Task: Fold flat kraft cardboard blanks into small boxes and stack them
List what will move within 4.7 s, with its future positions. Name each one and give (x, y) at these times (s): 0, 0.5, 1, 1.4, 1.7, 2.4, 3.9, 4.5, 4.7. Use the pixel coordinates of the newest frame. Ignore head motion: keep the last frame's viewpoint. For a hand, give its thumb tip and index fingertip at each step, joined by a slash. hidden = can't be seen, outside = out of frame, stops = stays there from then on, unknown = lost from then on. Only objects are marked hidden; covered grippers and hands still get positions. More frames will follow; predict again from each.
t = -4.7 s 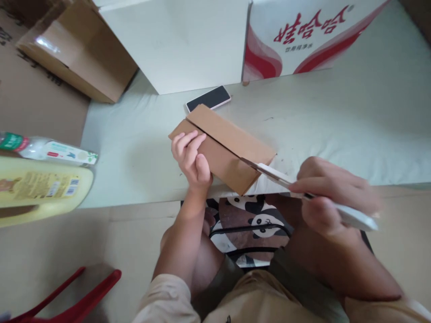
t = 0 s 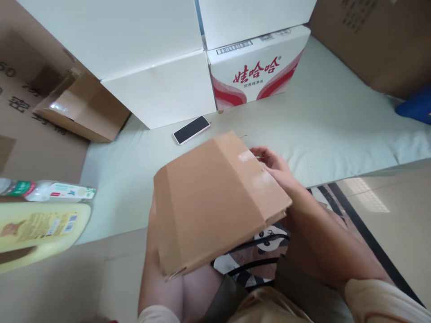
small kraft cardboard box: (217, 202) (234, 218) (199, 158) (233, 158) (231, 155) (307, 180) hidden hidden hidden
white utility knife: (252, 180) (252, 180) (252, 180) (252, 180) (252, 180) (252, 180) (250, 171) (111, 136) (54, 139)
right hand: (250, 163)/(250, 153) (250, 169)/(249, 167) (269, 145)/(255, 148) (257, 156)/(257, 155) (261, 158)/(261, 155) (341, 190)/(339, 195) (242, 173)/(245, 172) (98, 154)/(108, 157) (40, 159)/(50, 156)

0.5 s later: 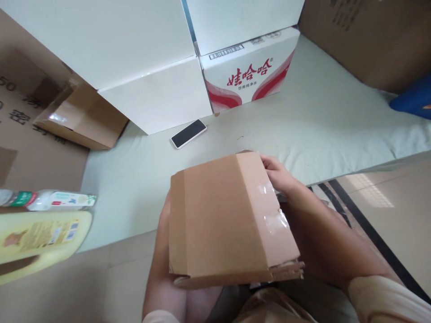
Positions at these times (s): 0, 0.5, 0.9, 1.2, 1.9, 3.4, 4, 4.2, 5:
small kraft cardboard box: (230, 220) (196, 162) (229, 161) (227, 157) (302, 178) hidden hidden hidden hidden
white utility knife: (251, 181) (251, 181) (251, 181) (251, 181) (251, 181) (248, 172) (109, 144) (53, 149) (199, 174)
small kraft cardboard box: (84, 117) (84, 117) (84, 117) (84, 117) (84, 117) (84, 117) (84, 117) (84, 117) (145, 187)
right hand: (246, 170)/(245, 168) (264, 146)/(251, 149) (253, 157)/(253, 156) (257, 159)/(257, 156) (336, 188)/(335, 193) (240, 175)/(243, 174) (96, 162)/(107, 164) (40, 170)/(50, 166) (162, 178)/(172, 181)

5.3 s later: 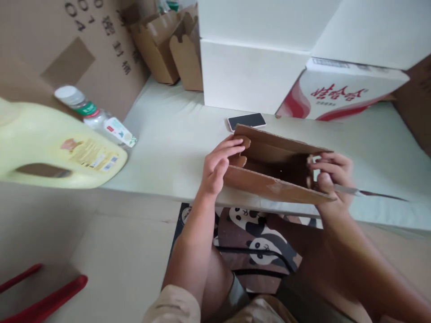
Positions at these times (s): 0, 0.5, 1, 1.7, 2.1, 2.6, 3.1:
white utility knife: (354, 191) (353, 179) (342, 181) (364, 192) (336, 191) (366, 181) (332, 167)
small kraft cardboard box: (277, 166) (267, 165) (246, 160) (262, 140) (270, 150) (266, 152) (265, 153)
left hand: (226, 160)/(247, 151) (252, 151)/(239, 127) (232, 144)/(232, 140) (248, 151)/(249, 169) (254, 155)/(247, 150) (267, 169)/(273, 157) (268, 169)/(274, 157)
right hand: (317, 175)/(308, 171) (316, 169)/(337, 151) (313, 173)/(310, 164) (329, 185)/(323, 157) (304, 183)/(301, 165) (336, 171)/(316, 170) (339, 167)/(336, 162)

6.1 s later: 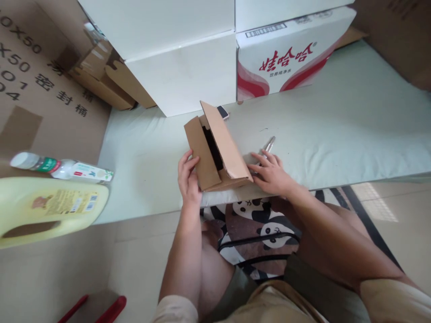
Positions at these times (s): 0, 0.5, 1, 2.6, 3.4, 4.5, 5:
small kraft cardboard box: (217, 151) (216, 142) (230, 145) (230, 161) (239, 149) (239, 222) (222, 167)
left hand: (193, 170)/(199, 160) (183, 162)/(195, 157) (212, 180)/(212, 171) (199, 161)/(185, 153) (203, 171)/(198, 156) unknown
right hand: (254, 177)/(246, 167) (254, 172)/(247, 150) (257, 168)/(270, 138) (294, 144)/(295, 137) (274, 150)/(271, 147) (280, 168)/(273, 165) unknown

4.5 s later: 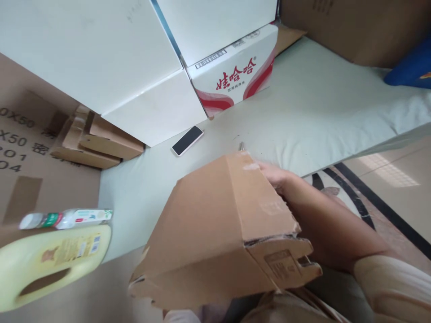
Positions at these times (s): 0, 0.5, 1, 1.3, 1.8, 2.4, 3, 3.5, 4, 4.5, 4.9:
white utility knife: (242, 146) (242, 146) (242, 146) (242, 146) (242, 146) (242, 146) (242, 146) (242, 146) (183, 165) (79, 152) (86, 146)
small kraft cardboard box: (219, 233) (205, 186) (196, 159) (221, 160) (218, 165) (336, 115) (287, 47) stops
small kraft cardboard box: (113, 139) (113, 139) (113, 139) (113, 139) (113, 139) (113, 139) (113, 139) (113, 139) (113, 139) (116, 143) (130, 136)

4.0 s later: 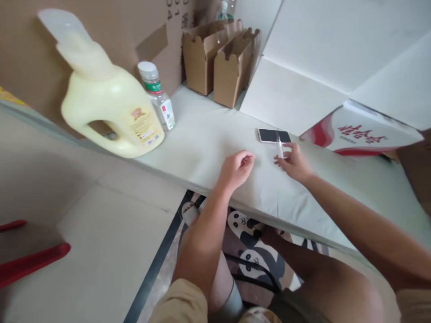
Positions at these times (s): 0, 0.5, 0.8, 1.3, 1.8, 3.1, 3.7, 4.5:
white utility knife: (280, 150) (213, 56) (209, 56) (236, 91) (361, 196) (404, 233) (419, 235) (389, 204)
small kraft cardboard box: (234, 70) (231, 80) (234, 85) (241, 93) (284, 146) (310, 175) (309, 180) (297, 177)
small kraft cardboard box: (203, 59) (203, 59) (203, 59) (202, 99) (215, 124) stops
left hand: (252, 159)/(255, 163) (241, 157)/(244, 159) (238, 157)/(240, 159) (235, 151)/(239, 153) (243, 154)/(247, 155) (316, 184)/(295, 183) (330, 202)/(300, 200) (309, 184)/(302, 150)
right hand: (276, 159)/(281, 151) (205, 65)/(206, 58) (207, 66)/(215, 62) (231, 101)/(232, 103) (325, 176)/(326, 155) (368, 205)/(376, 186) (386, 212)/(368, 202) (358, 186)/(362, 169)

